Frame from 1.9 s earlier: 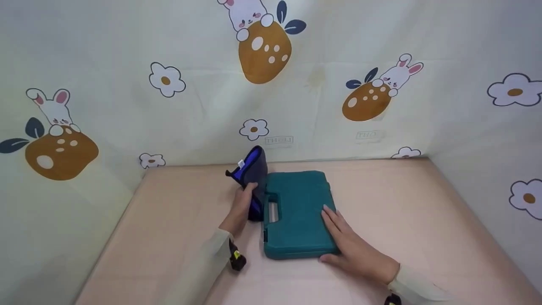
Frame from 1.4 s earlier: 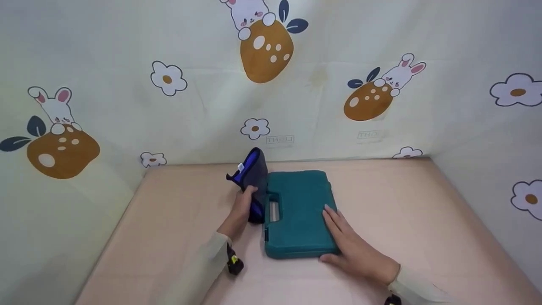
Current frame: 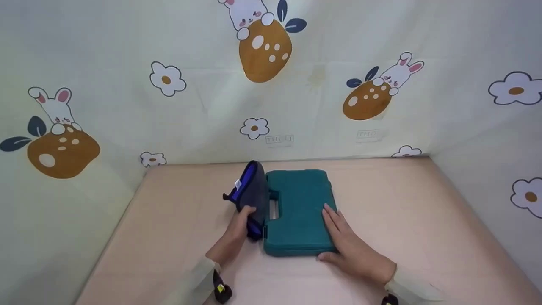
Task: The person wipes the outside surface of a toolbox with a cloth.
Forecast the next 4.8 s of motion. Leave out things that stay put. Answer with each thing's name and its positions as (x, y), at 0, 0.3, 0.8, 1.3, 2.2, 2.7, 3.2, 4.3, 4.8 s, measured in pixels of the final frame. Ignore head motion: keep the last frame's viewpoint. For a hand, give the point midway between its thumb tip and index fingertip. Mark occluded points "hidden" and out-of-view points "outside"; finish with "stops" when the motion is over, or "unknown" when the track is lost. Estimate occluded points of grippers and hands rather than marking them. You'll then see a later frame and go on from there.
teal plastic toolbox: (301, 212) (301, 212) (301, 212) (301, 212) (301, 212) (301, 212) (301, 212) (273, 198) (299, 206)
folded dark gray and blue cloth: (251, 199) (249, 202) (248, 211) (250, 212) (304, 200) (321, 208) (335, 212) (362, 203) (370, 200)
left hand: (244, 207) (244, 214) (244, 222) (248, 226) (309, 203) (301, 202) (252, 198) (267, 163) (314, 179)
right hand: (316, 234) (316, 234) (317, 234) (317, 234) (300, 212) (320, 208) (337, 208) (367, 202) (375, 200)

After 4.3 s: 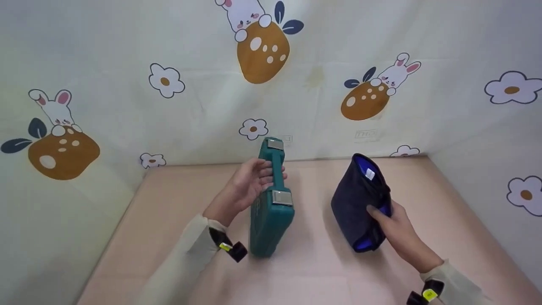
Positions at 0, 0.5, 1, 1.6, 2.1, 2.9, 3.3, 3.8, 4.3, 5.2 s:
teal plastic toolbox: (272, 198) (298, 206) (296, 211) stops
folded dark gray and blue cloth: (360, 202) (368, 200) (367, 205) (361, 206) (361, 198) (336, 167) (298, 159) (287, 179) (288, 180) (298, 179)
left hand: (266, 164) (312, 179) (325, 191) (321, 193) (268, 205) (282, 227) stops
right hand: (365, 202) (373, 199) (373, 205) (365, 205) (363, 193) (335, 168) (307, 162) (280, 188) (279, 187) (288, 188)

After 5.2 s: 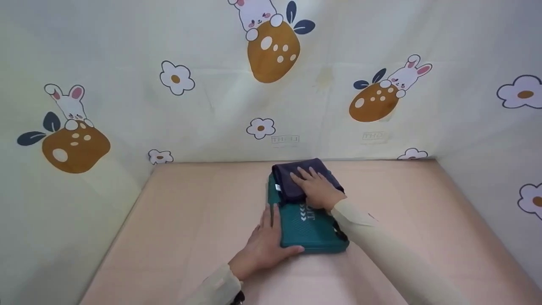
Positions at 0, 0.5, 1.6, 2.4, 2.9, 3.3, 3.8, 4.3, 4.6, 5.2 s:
folded dark gray and blue cloth: (304, 180) (311, 179) (322, 185) (326, 195) (328, 200) (328, 200) (318, 194) (305, 191) (299, 190) (293, 197)
right hand: (294, 188) (303, 186) (322, 193) (325, 205) (323, 209) (320, 206) (304, 200) (289, 198) (284, 199) (275, 207)

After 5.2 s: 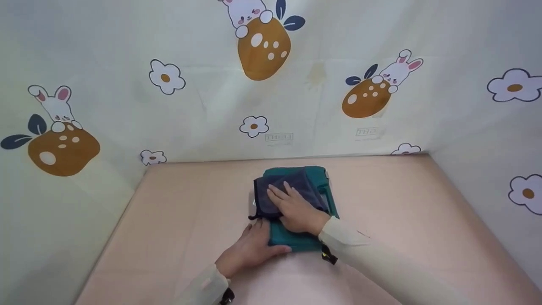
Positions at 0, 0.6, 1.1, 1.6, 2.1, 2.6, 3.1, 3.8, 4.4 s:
folded dark gray and blue cloth: (287, 195) (286, 200) (287, 209) (291, 215) (299, 223) (312, 224) (327, 224) (373, 211) (373, 210)
right hand: (270, 205) (271, 213) (275, 225) (280, 231) (298, 240) (313, 239) (339, 232) (368, 222) (361, 222)

